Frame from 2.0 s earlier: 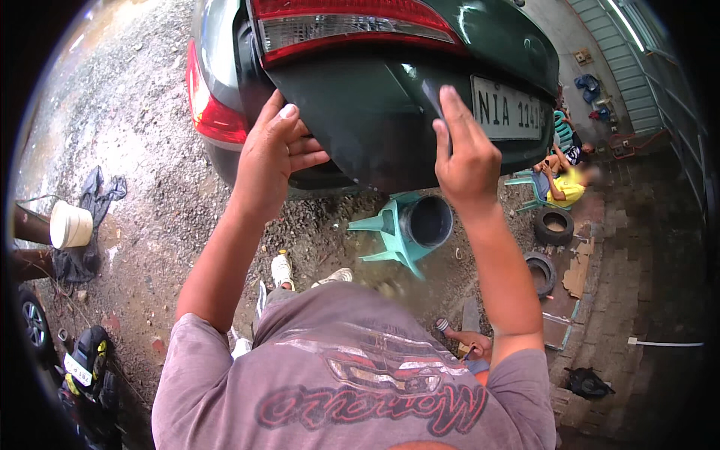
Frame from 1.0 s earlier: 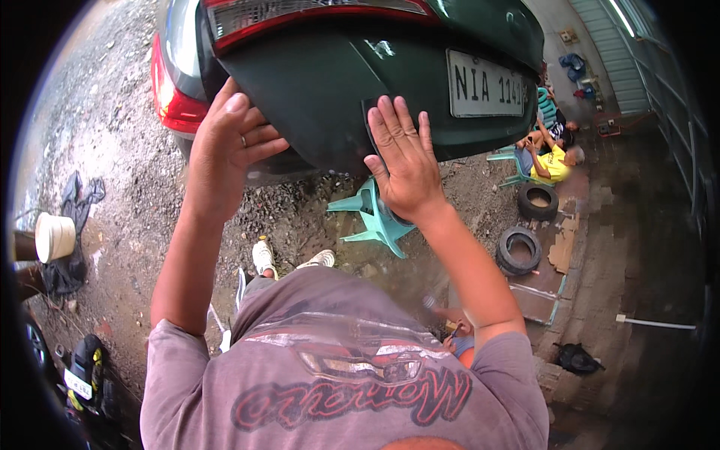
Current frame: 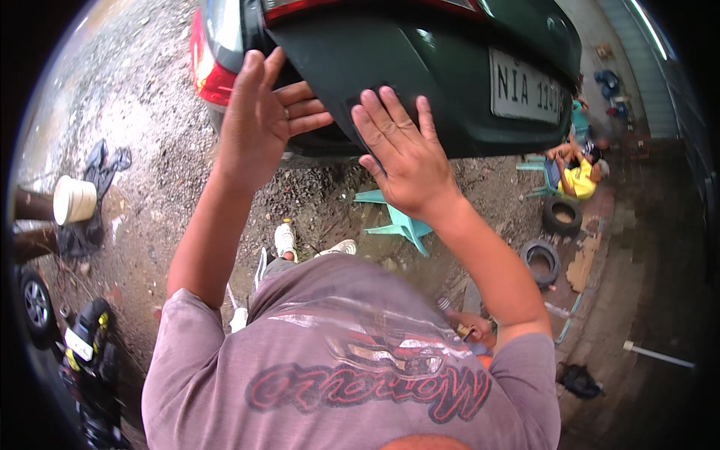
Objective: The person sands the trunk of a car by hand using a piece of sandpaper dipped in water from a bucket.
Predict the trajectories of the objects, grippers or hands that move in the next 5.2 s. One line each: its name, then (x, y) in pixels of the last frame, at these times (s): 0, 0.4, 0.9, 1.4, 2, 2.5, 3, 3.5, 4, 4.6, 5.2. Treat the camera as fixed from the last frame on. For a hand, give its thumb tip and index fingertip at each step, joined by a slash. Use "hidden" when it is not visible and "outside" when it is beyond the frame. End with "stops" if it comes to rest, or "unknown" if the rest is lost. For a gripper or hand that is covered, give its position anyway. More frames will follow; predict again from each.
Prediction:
dark gray piece of sandpaper: (377, 118) (345, 102) (427, 67) (424, 52) (445, 84) (452, 92) (452, 60) (447, 49) (441, 71) (434, 73) (425, 63)
dark green car trunk lid: (439, 58) (437, 58) (453, 56) (451, 59) (446, 61) (446, 60) (454, 49) (450, 47) (447, 55) stops
left hand: (251, 52)/(302, 48) (228, 58)/(289, 50) (258, 62)/(287, 49) (248, 65)/(281, 54) (237, 67)/(272, 55) (246, 69)/(269, 61) (249, 66)/(271, 56) (247, 61)/(269, 56) (240, 67)/(275, 53) (261, 66)/(284, 56) (249, 62)/(280, 53)
right hand: (362, 155)/(361, 112) (338, 132)/(331, 85) (419, 82)/(428, 52) (413, 78)/(418, 39) (436, 106)/(447, 74) (440, 111)/(453, 82) (442, 71)/(455, 46) (431, 75)/(444, 45) (437, 96)/(441, 62) (431, 99)/(428, 61) (423, 91)/(419, 51)

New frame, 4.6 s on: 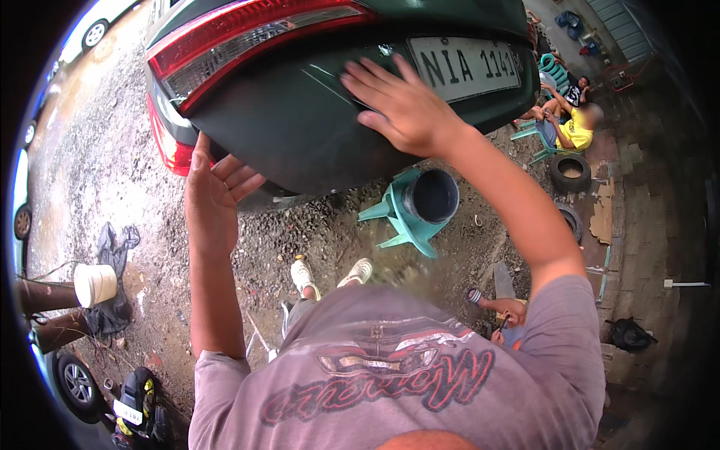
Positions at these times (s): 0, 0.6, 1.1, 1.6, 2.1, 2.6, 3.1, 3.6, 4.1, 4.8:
dark gray piece of sandpaper: (359, 89) (346, 83) (361, 99) (373, 111) (385, 110) (373, 64) (370, 67) (377, 94) (386, 123) (325, 85)
dark green car trunk lid: (366, 65) (360, 67) (357, 68) (361, 71) (366, 70) (357, 66) (355, 62) (365, 51) (377, 48) (357, 69)
left hand: (191, 152)/(217, 127) (180, 154)/(212, 126) (180, 158)/(213, 128) (181, 155)/(215, 125) (184, 154)/(215, 129) (174, 148)/(208, 128) (170, 153)/(202, 131) (170, 159)/(201, 134) (180, 153)/(205, 131) (204, 157)/(217, 133)
right hand: (364, 116)/(349, 80) (353, 112)/(336, 74) (366, 126)/(351, 87) (368, 138)/(363, 94) (376, 131)/(387, 95) (369, 91)/(377, 58) (366, 95)/(372, 61) (367, 124)/(374, 84) (371, 144)/(378, 104) (338, 123)/(325, 83)

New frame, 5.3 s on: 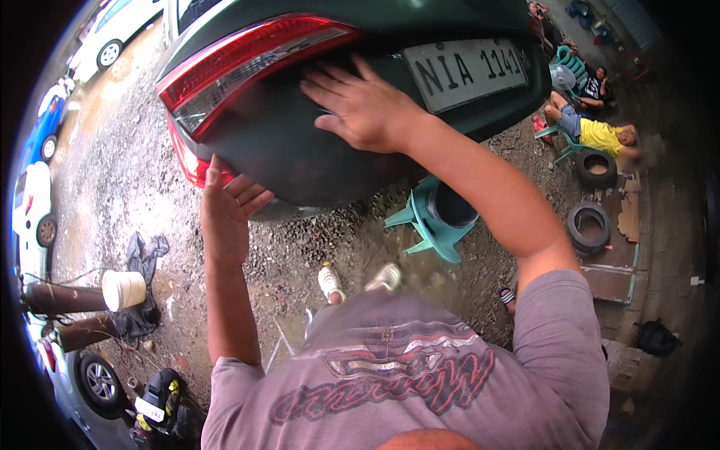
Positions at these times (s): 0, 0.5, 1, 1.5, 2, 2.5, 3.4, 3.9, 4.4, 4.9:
dark gray piece of sandpaper: (316, 90) (426, 149) (391, 150) (406, 153) (411, 156) (383, 159) (432, 151) (474, 128) (494, 119) (488, 122)
right hand: (321, 124)/(308, 87) (419, 163)/(426, 134) (371, 168)/(383, 136) (400, 168)/(407, 140) (407, 173)/(411, 144) (377, 181)/(383, 147) (424, 174)/(424, 147) (470, 144)/(468, 126) (492, 124)/(490, 111) (487, 130)/(485, 116)

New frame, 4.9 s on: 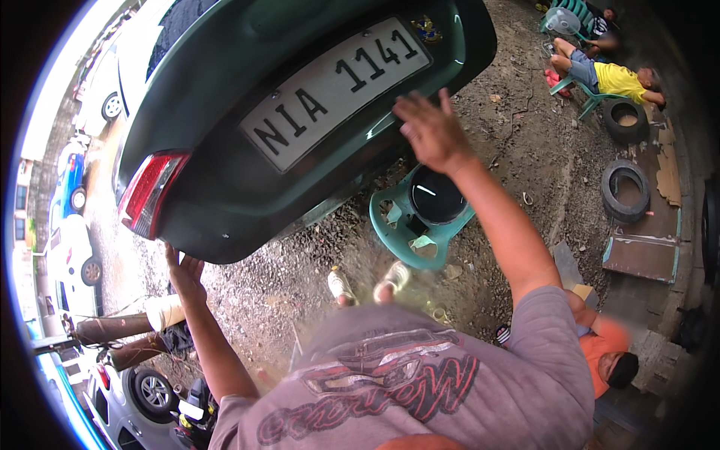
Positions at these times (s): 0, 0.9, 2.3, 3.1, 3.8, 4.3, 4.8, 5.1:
dark gray piece of sandpaper: (405, 115) (459, 69) (412, 109) (342, 164) (338, 227) (371, 244) (378, 237) (399, 230)
dark green car trunk lid: (276, 101) (266, 107) (260, 101) (276, 84) (262, 94) (272, 82) (266, 78) (249, 93)
left hand: (165, 246)/(178, 242) (172, 249)/(186, 243) (173, 240)/(193, 235) (177, 234)/(195, 226) (182, 229)/(197, 221) (176, 231)/(193, 222) (170, 235)/(183, 225) (173, 242)/(177, 231)
right hand: (404, 126)/(401, 108) (453, 75)/(456, 67) (396, 127)/(412, 102) (324, 181)/(341, 152) (349, 252)/(356, 219) (369, 253)/(376, 240) (384, 244)/(395, 232) (397, 231)/(409, 222)

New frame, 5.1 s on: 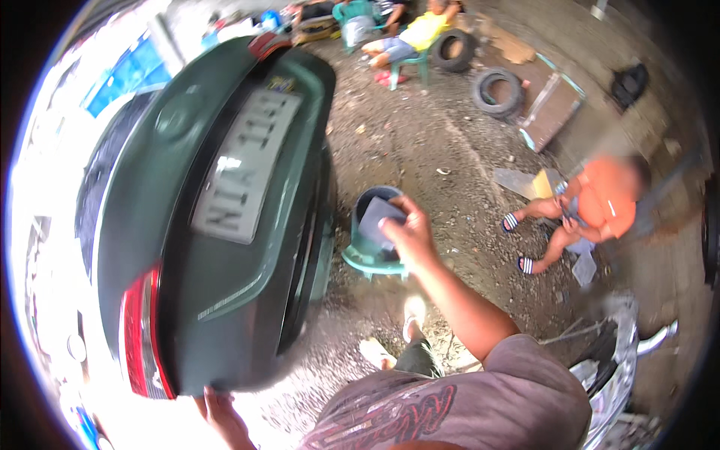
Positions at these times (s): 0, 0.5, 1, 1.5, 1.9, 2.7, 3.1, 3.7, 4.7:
dark gray piece of sandpaper: (380, 220) (267, 250) (232, 309) (202, 313) (206, 320) (287, 295) (315, 292) (319, 317) (360, 308)
dark green car trunk lid: (197, 208) (209, 255) (230, 273) (223, 251) (221, 246) (218, 239) stops
left hand: (203, 388)/(201, 378) (198, 386)/(198, 377) (210, 379)/(210, 375) (212, 376)/(213, 373) (218, 374)/(215, 370) (263, 383)/(254, 383) outside unknown
right hand: (379, 222)/(382, 210) (279, 244)/(260, 235) (241, 307)/(223, 292) (217, 317)/(196, 301) (222, 320)/(193, 305) (288, 292)/(275, 282) (308, 290)/(297, 283) (316, 312)/(308, 310) (363, 302)/(352, 299)

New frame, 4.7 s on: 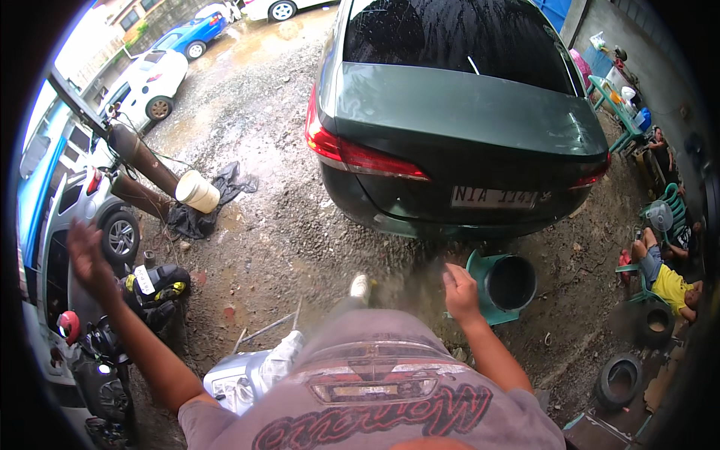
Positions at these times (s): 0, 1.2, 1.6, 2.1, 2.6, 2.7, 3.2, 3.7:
dark gray piece of sandpaper: (441, 273) (460, 276) (487, 300) hidden hidden hidden hidden hidden
left hand: (92, 234)/(81, 219) (468, 151)/(463, 115) (548, 189)/(554, 155) (499, 255)/(495, 247) (490, 180)/(502, 161) (502, 172)/(508, 144) (516, 160)/(520, 141) (367, 113)/(365, 91)
right hand: (448, 275)/(448, 265) (458, 284)/(466, 278) (492, 302)/(491, 299) (498, 288)/(497, 285) (506, 300)/(499, 299) (513, 298)/(508, 298) (542, 152)/(537, 156) (506, 116)/(525, 112)

